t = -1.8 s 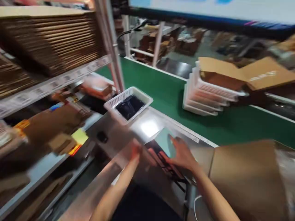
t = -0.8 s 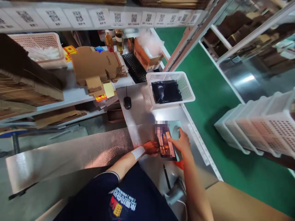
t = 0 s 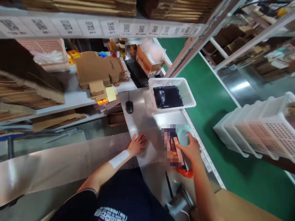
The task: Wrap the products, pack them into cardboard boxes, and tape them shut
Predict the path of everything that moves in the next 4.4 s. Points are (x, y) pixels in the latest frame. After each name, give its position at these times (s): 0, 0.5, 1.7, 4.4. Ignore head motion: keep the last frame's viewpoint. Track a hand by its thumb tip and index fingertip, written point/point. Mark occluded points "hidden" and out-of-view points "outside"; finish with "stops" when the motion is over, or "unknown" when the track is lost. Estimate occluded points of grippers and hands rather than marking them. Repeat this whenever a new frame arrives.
blue and teal product box: (178, 145) hidden (177, 148) (153, 147)
long bubble wrap strip: (65, 165) (75, 161) (132, 174) (71, 182)
orange tape dispenser: (186, 173) (186, 173) hidden (187, 167)
left hand: (145, 150)/(148, 141) (152, 146)/(152, 133) (172, 144)/(176, 133) (148, 146)/(142, 143)

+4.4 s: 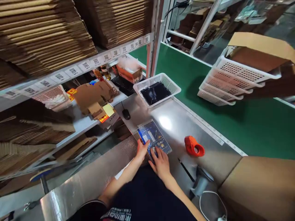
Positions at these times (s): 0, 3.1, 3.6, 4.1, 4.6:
blue and teal product box: (154, 139) (160, 135) (157, 135) stops
long bubble wrap strip: (90, 178) (89, 173) (87, 171) (86, 171) (90, 169)
left hand: (149, 139)/(144, 139) (150, 123)/(146, 124) (145, 123)/(142, 124) stops

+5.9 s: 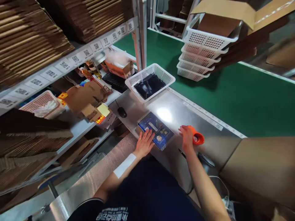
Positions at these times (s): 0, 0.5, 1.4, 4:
blue and teal product box: (155, 130) (151, 136) (156, 126) (147, 134)
left hand: (153, 144)/(154, 134) (143, 152)/(146, 143) (152, 138)/(153, 133) (143, 137)/(143, 135)
right hand: (178, 127)/(178, 127) (150, 126)/(152, 121) (151, 124)/(159, 113) unknown

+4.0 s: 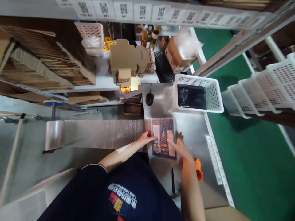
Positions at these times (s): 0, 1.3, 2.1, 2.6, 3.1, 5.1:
blue and teal product box: (164, 138) (170, 137) (160, 139) (170, 139) (180, 140) (168, 137)
left hand: (159, 138)/(157, 134) (149, 139)/(150, 130) (145, 138)/(146, 130) unknown

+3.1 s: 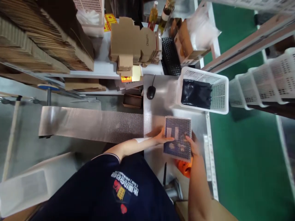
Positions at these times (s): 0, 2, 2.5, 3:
blue and teal product box: (177, 138) (166, 134) (170, 136) (170, 136)
black utility knife: (165, 174) (165, 174) (166, 172) (153, 164)
right hand: (184, 135)/(186, 129) (163, 136)/(181, 130) (161, 173)/(164, 171) (149, 160)/(149, 154)

